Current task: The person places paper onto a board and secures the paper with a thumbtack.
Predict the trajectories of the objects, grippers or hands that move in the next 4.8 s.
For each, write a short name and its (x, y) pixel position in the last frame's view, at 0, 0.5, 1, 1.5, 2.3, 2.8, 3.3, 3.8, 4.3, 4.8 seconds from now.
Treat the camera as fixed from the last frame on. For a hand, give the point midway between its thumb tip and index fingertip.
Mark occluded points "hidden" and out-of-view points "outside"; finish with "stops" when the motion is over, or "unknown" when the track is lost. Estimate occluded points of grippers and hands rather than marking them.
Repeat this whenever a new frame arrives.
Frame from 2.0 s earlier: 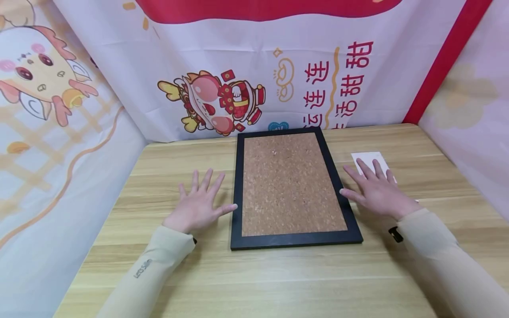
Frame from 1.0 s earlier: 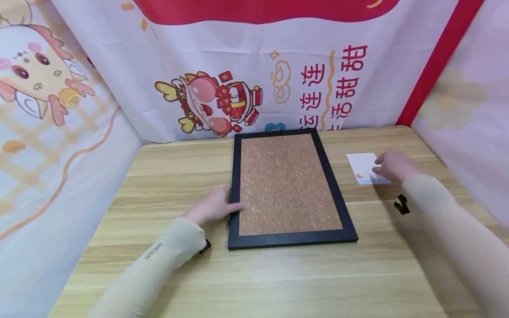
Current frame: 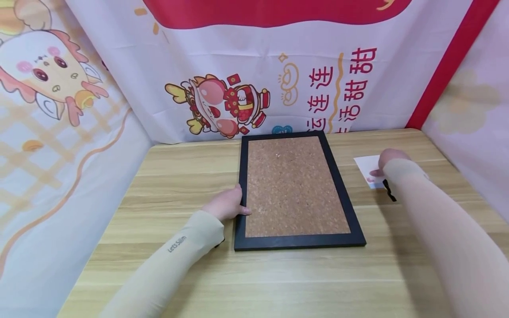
white note paper with blue strip: (372, 171) (373, 170) (376, 164) (367, 165) (322, 201) (296, 211) (289, 214) (288, 209) stops
left hand: (242, 196) (242, 196) (242, 196) (242, 196) (243, 197) (276, 218) (281, 220) (279, 219) (280, 223) (273, 223)
right hand: (373, 173) (374, 173) (377, 160) (366, 160) (324, 195) (298, 208) (291, 214) (300, 186) (297, 190) (295, 189)

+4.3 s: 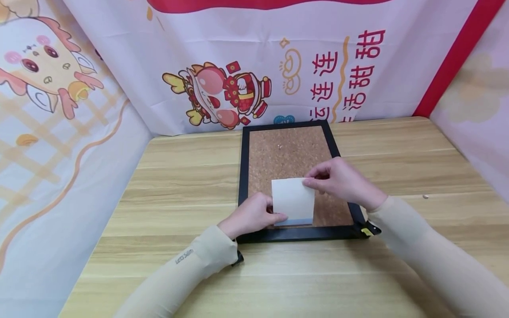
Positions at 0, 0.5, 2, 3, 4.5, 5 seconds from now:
left hand: (282, 217) (276, 218) (278, 202) (275, 201) unknown
right hand: (300, 184) (299, 182) (296, 187) (345, 153) (420, 196) (418, 198)

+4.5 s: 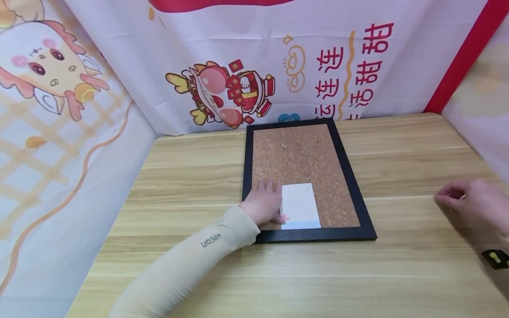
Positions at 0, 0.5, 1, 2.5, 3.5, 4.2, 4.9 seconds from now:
small metal thumbtack: hidden hidden (436, 194) (359, 195) hidden (302, 226) (300, 198)
right hand: (431, 198) (429, 199) (432, 196) (356, 198) (305, 218) (302, 238) (306, 176)

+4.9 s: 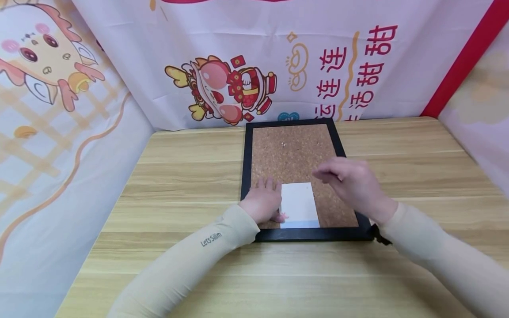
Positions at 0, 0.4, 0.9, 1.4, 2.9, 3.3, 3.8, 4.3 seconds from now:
right hand: (308, 175) (297, 186) (293, 188) (292, 189) (290, 190) (289, 189) (289, 189) (294, 166)

